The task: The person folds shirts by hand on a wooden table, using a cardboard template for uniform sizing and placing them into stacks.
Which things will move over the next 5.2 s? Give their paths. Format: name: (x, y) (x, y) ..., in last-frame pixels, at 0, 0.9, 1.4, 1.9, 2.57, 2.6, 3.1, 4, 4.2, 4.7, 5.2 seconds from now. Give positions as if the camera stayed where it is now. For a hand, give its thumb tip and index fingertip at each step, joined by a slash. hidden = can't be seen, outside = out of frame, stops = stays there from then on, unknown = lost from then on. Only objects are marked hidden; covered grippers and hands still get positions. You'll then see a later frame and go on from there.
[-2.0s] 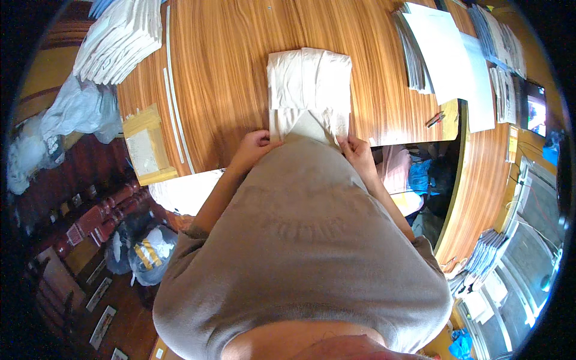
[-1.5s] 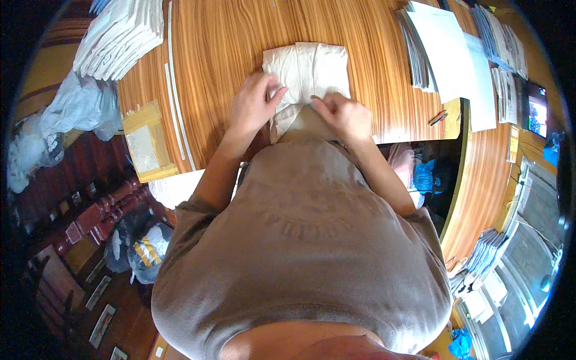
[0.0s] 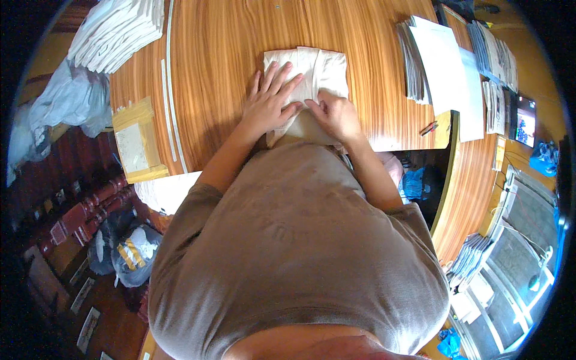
cream shirt with navy tag: (306, 92) (306, 97) (305, 99) (306, 101) (304, 101) (304, 101) (304, 103) (309, 108) (314, 111) (314, 111) (303, 123)
right hand: (312, 100)/(324, 104) (336, 112)/(342, 115) (344, 118)/(343, 110) (345, 133)/(347, 128) (341, 152)/(345, 147) (341, 152)/(345, 148) (340, 154)/(343, 153) (315, 114)/(325, 96) (320, 142)/(329, 139) (317, 150)/(324, 150) (311, 126)/(323, 105)

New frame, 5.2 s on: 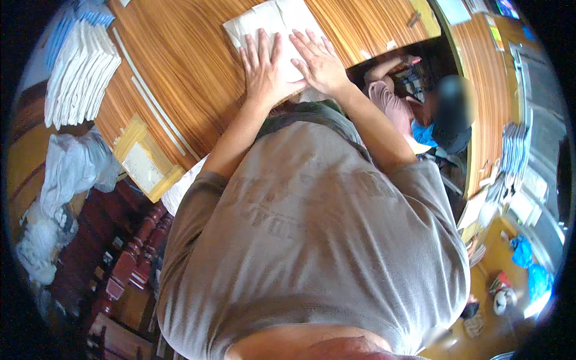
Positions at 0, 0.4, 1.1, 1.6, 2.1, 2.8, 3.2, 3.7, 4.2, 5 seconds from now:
cream shirt with navy tag: (284, 52) (289, 60) (286, 46) (281, 45) (179, 97) (118, 114) stops
cream long-sleeved shirt with navy tag: hidden hidden hidden hidden hidden hidden (210, 183) (204, 192) (207, 223) (201, 247)
left hand: (309, 84)/(283, 37) (274, 102)/(280, 84) (245, 70)/(254, 69) (243, 55)/(237, 63) (158, 119)/(156, 128) (161, 138)/(148, 143) (289, 189)/(287, 188) (322, 225)/(321, 224) (273, 256)/(269, 253) (209, 247)/(206, 240)
right hand: (298, 59)/(299, 34) (340, 88)/(320, 71) (281, 10)/outside (321, 44)/(324, 45) (204, 69)/(212, 67) (234, 120)/(240, 119) (248, 152)/(251, 151) (228, 185)/(219, 181) (169, 225)/(171, 228) (130, 337)/(124, 322)

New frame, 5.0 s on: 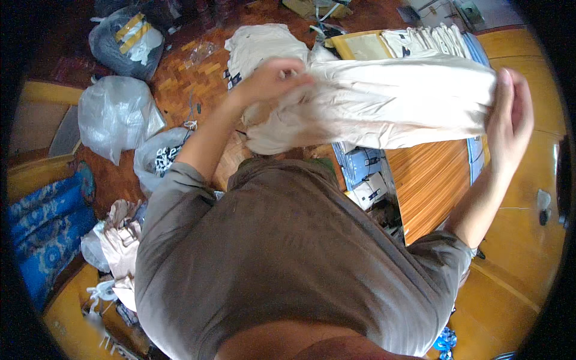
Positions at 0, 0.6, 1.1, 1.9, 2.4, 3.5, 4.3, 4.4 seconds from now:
cream long-sleeved shirt with navy tag: (369, 103) (276, 58) (252, 124) (433, 146) (428, 164) (426, 169) (436, 156) (436, 156)
left hand: (310, 90)/(309, 87) (143, 60)/(132, 56) (174, 101)/(172, 100) (406, 102)/(397, 77) (354, 129)/(353, 103) (427, 116)/(434, 107) (398, 120)/(410, 110) (400, 120)/(412, 111)
right hand: (499, 72)/(489, 68) (362, 4)/(370, 0) (325, 93)/(328, 86) (445, 154)/(449, 146) (402, 218)/(418, 221) (436, 185)/(443, 192) (438, 219)/(448, 220) (441, 233)/(449, 237)

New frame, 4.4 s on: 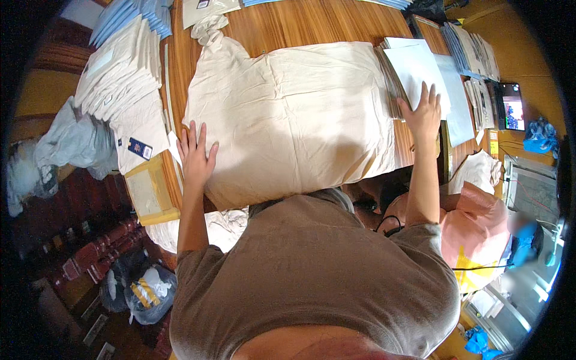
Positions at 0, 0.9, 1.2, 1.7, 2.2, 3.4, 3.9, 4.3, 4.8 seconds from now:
white and grey cardboard sheet: (418, 76) (333, 97) (329, 117) (333, 111) (338, 117) (241, 134) (238, 137) stops
left hand: (215, 145)/(204, 124) (292, 128)/(289, 127) (219, 130)/(204, 108) (216, 159)/(201, 128) (207, 164)/(196, 127) (208, 162)/(198, 124) (210, 164)/(199, 124) (205, 165)/(197, 126) (226, 221)/(219, 220)
right hand: (403, 99)/(417, 86) (381, 120)/(384, 112) (363, 135)/(364, 135) (368, 133)/(372, 130) (369, 130)/(375, 121) (285, 135)/(286, 126) (285, 133)/(290, 124) (345, 120)/(357, 102) (380, 184)/(380, 177)

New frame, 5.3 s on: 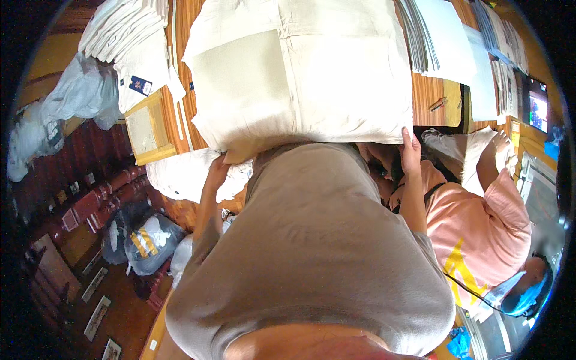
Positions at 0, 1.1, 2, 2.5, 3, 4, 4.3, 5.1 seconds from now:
cream long-sleeved shirt with navy tag: (304, 76) (297, 51) (300, 51) (320, 33) (328, 39) (200, 81) (219, 75) (189, 52)
left hand: (231, 158)/(230, 153) (262, 50)/(263, 32) (243, 56)/(248, 48) (260, 93)/(265, 67) (263, 91)/(267, 66) (210, 146)/(195, 132) (211, 128)/(199, 106) (194, 125)/(183, 107)
right hand: (404, 130)/(399, 124) (273, 49)/(275, 42) (380, 36)/(389, 37) (387, 85)/(405, 91) (401, 98)/(405, 96) (198, 104)/(192, 97) (232, 8)/(234, 8) (379, 84)/(392, 70)

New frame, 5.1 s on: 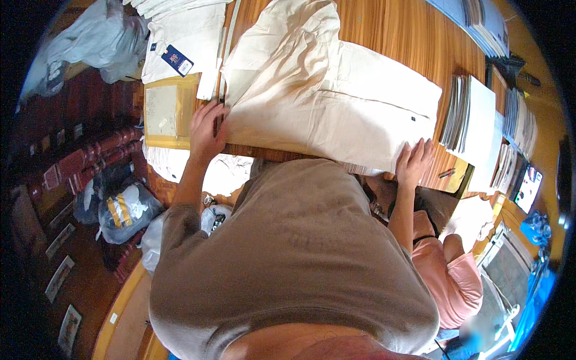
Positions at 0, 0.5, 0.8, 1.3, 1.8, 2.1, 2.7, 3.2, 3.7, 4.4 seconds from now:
cream long-sleeved shirt with navy tag: (324, 99) (314, 88) (322, 97) (331, 112) (335, 105) (329, 102) (326, 118) (340, 122) (336, 125) (316, 127)
left hand: (225, 122)/(221, 100) (238, 112)/(243, 83) (235, 117)/(243, 85) (225, 132)/(239, 103) (220, 129)/(236, 106) (248, 44)/(232, 37) (230, 102)/(229, 100) (303, 125)/(314, 114) (304, 139)/(310, 124) (278, 132)/(281, 81)
right hand: (409, 144)/(423, 136) (332, 5)/(342, 11) (398, 45)/(395, 36) (374, 154)/(375, 128) (396, 161)/(412, 143) (412, 92)/(423, 80) (419, 148)/(422, 144) (414, 153)/(415, 143) (404, 159)/(408, 154) (338, 131)/(342, 117)

